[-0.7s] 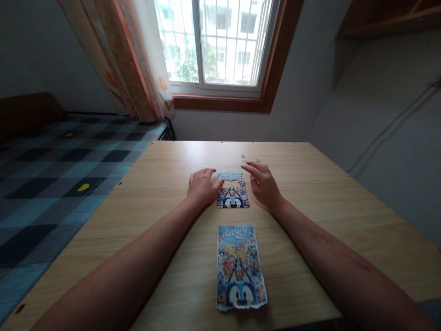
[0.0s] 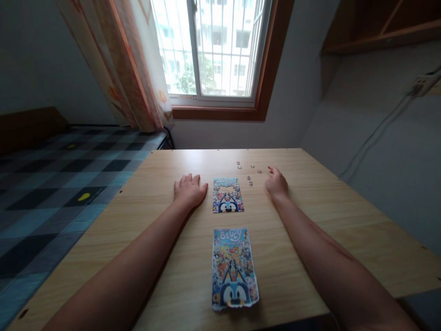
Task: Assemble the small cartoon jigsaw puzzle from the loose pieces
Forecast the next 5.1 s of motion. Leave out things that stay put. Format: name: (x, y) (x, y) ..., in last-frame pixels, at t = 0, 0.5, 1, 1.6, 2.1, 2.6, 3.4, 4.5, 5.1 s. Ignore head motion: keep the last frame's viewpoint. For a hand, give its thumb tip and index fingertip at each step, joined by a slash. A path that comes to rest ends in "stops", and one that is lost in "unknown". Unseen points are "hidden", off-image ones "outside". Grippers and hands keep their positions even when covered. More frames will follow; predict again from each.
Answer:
small jigsaw piece: (240, 167) (240, 167) (240, 167) (240, 167) (240, 167) (240, 167) (239, 169) (243, 175) (220, 185)
left hand: (206, 183)/(199, 178) (208, 181)/(198, 173) (178, 173)/(168, 168) (167, 164)/(156, 162) (171, 162)/(159, 159) (174, 162)/(167, 160) stops
right hand: (271, 178)/(269, 167) (265, 178)/(262, 170) (284, 175)/(290, 170) (284, 169)/(288, 165) (274, 162)/(278, 160) (267, 155)/(267, 153) (240, 171)/(240, 171) (245, 176)/(245, 174) (222, 188)/(222, 185)

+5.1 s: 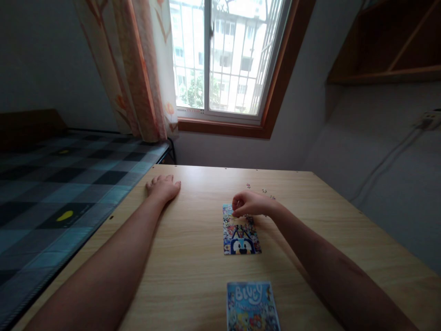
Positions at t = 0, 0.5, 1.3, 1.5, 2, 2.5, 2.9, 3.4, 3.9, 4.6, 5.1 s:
right hand: (235, 216)/(234, 213) (234, 217)/(233, 214) (233, 193)/(240, 197) (241, 185)/(248, 193) (231, 214)/(241, 211) (232, 213)/(241, 208) (259, 176)/(262, 184) (283, 180)/(279, 173) (278, 187)/(272, 181) (273, 187)/(270, 186) (270, 188)/(269, 188)

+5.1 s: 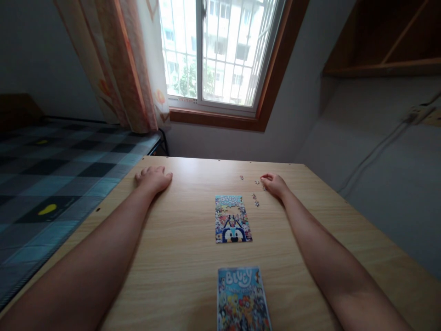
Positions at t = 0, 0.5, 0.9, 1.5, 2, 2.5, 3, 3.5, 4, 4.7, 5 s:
small jigsaw piece: (257, 182) (257, 182) (257, 182) (257, 182) (257, 181) (261, 178) (271, 169) (273, 169) (269, 172) (268, 175) (270, 176)
right hand: (262, 180)/(261, 180) (261, 180)/(260, 179) (261, 179)/(260, 179) (259, 181)/(256, 179) (257, 183)/(256, 182) (261, 178)/(264, 180) (270, 171)/(272, 167) (271, 170)/(272, 170) (269, 173)/(268, 170) (266, 174)/(267, 170) (270, 174)/(270, 170)

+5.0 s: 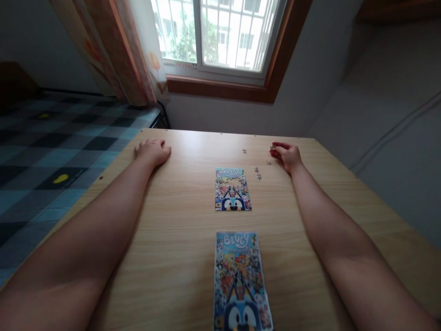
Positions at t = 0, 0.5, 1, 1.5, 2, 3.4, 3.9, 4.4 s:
small jigsaw piece: (273, 148) (272, 146) (251, 164) (239, 178) (238, 178) (238, 173) (239, 180) (237, 178)
right hand: (274, 148)/(273, 144) (272, 145)/(274, 142) (250, 163)/(247, 158) (239, 177)/(239, 174) (238, 178)/(238, 175) (237, 175)/(239, 174) (239, 181)/(238, 178) (238, 177)/(238, 176)

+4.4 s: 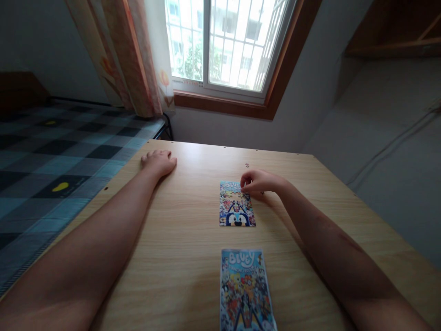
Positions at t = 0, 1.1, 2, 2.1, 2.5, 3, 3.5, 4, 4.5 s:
small jigsaw piece: (247, 165) (247, 165) (247, 165) (247, 165) (247, 165) (247, 165) (247, 166) (255, 170) (257, 173)
right hand: (242, 191)/(242, 190) (277, 169)/(276, 168) (277, 165)/(273, 163) (277, 162)/(273, 162) (277, 160)/(275, 171) (262, 164)/(257, 170) (253, 171)/(243, 166) (256, 171)/(253, 171) (257, 173)/(257, 174)

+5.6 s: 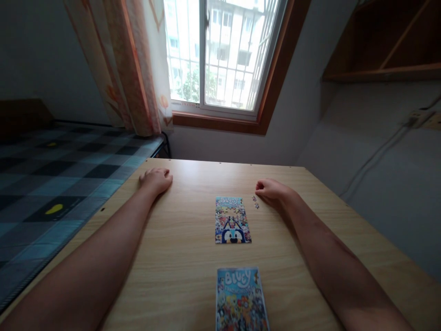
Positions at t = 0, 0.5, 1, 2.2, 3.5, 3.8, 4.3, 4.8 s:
small jigsaw piece: (256, 192) (245, 189) (238, 194) (235, 206) hidden hidden hidden hidden
left hand: (172, 175)/(168, 171) (172, 175)/(168, 172) (172, 176)/(168, 172) (229, 204)/(216, 204) (202, 179)/(202, 177) (201, 179)/(200, 177) (203, 179)/(195, 172) (205, 185)/(198, 177)
right hand: (258, 193)/(257, 194) (244, 189)/(241, 184) (240, 196)/(240, 191) (236, 207)/(238, 203) (270, 177)/(268, 177) (265, 181)/(265, 179) (267, 189)/(269, 185) (267, 191)/(269, 185)

